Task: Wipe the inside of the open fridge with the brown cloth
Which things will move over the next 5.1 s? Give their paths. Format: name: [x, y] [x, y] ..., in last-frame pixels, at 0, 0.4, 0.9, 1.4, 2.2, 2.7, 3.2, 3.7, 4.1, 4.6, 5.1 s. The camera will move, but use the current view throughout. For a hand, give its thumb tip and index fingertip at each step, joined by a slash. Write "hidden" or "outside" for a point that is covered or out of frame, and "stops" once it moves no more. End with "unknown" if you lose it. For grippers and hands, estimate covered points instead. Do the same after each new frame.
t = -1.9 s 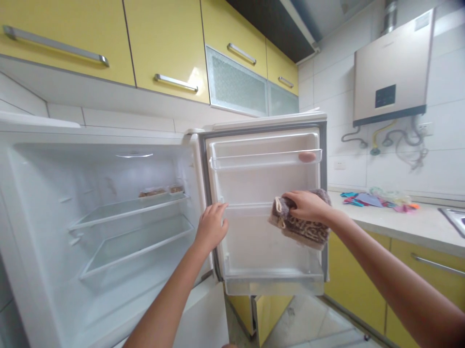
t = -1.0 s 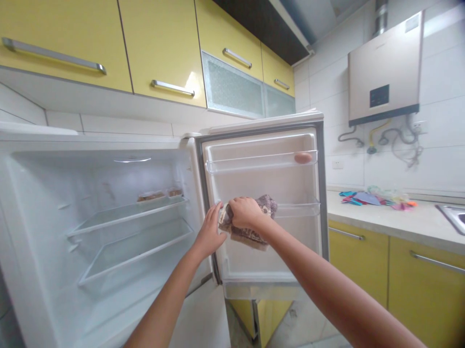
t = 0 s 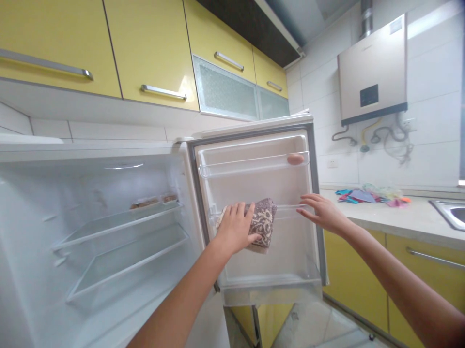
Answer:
brown patterned cloth: [258, 225] [254, 222] [238, 209] [269, 212] [279, 217] [228, 215] [235, 212] [268, 214] [297, 211] [288, 187] [269, 189]
white fridge door: [256, 210] [257, 210] [264, 216] [264, 218] [267, 220] [266, 221] [265, 220] [265, 220] [264, 217] [262, 216] [262, 213]
left hand: [259, 238]/[256, 206] [258, 213]/[253, 212] [236, 210]/[245, 202] [274, 214]/[276, 208] [281, 220]/[281, 216] [222, 219]/[230, 217] [228, 213]/[239, 212] [264, 217]/[269, 212] [295, 216]/[299, 209] [297, 196]/[303, 195] [274, 204]/[281, 207]
right hand: [297, 211]/[296, 207] [301, 211]/[301, 209] [302, 220]/[303, 215] [314, 227]/[307, 209] [312, 231]/[310, 215] [312, 228]/[309, 215] [314, 223]/[309, 214] [319, 223]/[312, 209] [317, 226]/[317, 210] [314, 227]/[316, 210] [309, 219]/[311, 207]

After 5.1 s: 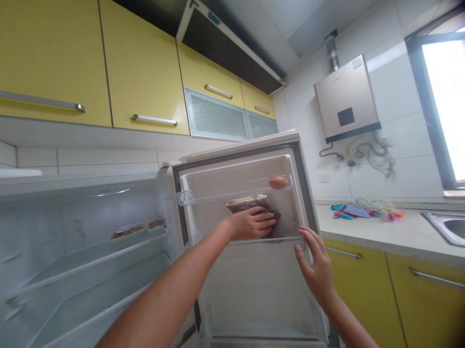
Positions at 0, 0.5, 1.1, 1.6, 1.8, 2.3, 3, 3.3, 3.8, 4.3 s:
brown patterned cloth: [256, 213] [229, 217] [274, 210] [249, 214] [223, 218] [203, 231] [268, 233] [285, 231] [216, 232] [163, 229]
left hand: [261, 230]/[270, 232] [236, 231]/[244, 231] [285, 222]/[288, 221] [258, 225]/[263, 224] [230, 227]/[237, 226] [206, 231]/[212, 231] [270, 239]/[271, 234] [288, 236]/[284, 231] [217, 234]/[214, 230] [146, 221]/[159, 222]
right hand: [298, 246]/[299, 231] [298, 247]/[298, 232] [300, 247]/[299, 233] [301, 246]/[300, 231] [301, 244]/[300, 230] [301, 243]/[300, 228] [302, 245]/[300, 229] [301, 247]/[300, 230] [300, 245]/[299, 230] [294, 221]/[302, 197]

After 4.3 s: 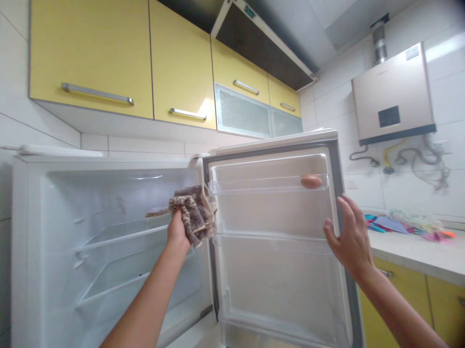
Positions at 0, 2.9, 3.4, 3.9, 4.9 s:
brown patterned cloth: [195, 213] [319, 208] [342, 238] [381, 201] [244, 191]
white fridge door: [275, 242] hidden [276, 241] [274, 241] [269, 233]
left hand: [182, 203]/[191, 205] [309, 195]/[315, 200] [341, 222]/[338, 220] [226, 186]/[228, 176] [216, 179]/[223, 181]

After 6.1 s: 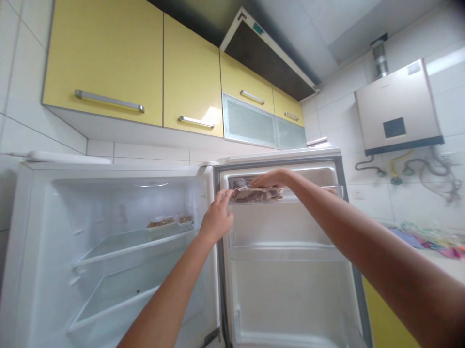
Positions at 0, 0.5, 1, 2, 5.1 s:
brown patterned cloth: [256, 190] [293, 187] [301, 186] hidden hidden
right hand: [250, 192]/[249, 194] [299, 191]/[288, 188] [311, 186]/[301, 184] unknown

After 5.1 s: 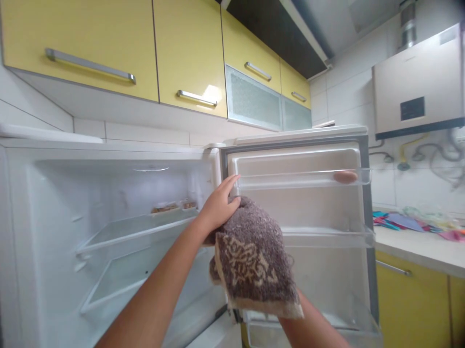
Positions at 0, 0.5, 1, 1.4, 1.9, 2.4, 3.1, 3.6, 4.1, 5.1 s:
brown patterned cloth: hidden [212, 326] outside outside outside outside outside outside outside outside
left hand: [237, 197]/[240, 176] [178, 337]/[200, 318] outside outside outside/[147, 331] outside outside outside outside outside

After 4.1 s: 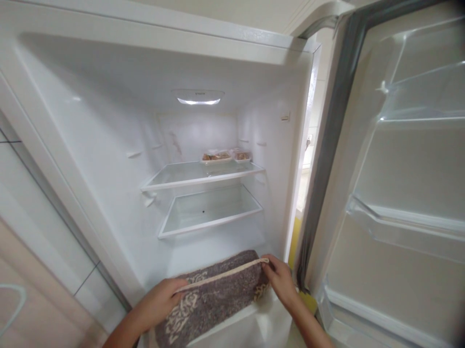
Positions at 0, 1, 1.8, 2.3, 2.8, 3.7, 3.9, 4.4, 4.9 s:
brown patterned cloth: [213, 295] [214, 293] [222, 240] [223, 270] [220, 272] [198, 280] [203, 281] [216, 270] [250, 253]
left hand: [183, 293]/[186, 302] [187, 290]/[190, 283] [177, 265]/[191, 254] [213, 295]/[219, 273] [245, 293]/[249, 269] [174, 302]/[178, 287] [169, 316]/[172, 302] [174, 320]/[179, 295] [175, 315]/[182, 297]
right hand: [262, 263]/[257, 262] [254, 251]/[251, 248] [266, 236]/[264, 230] unknown

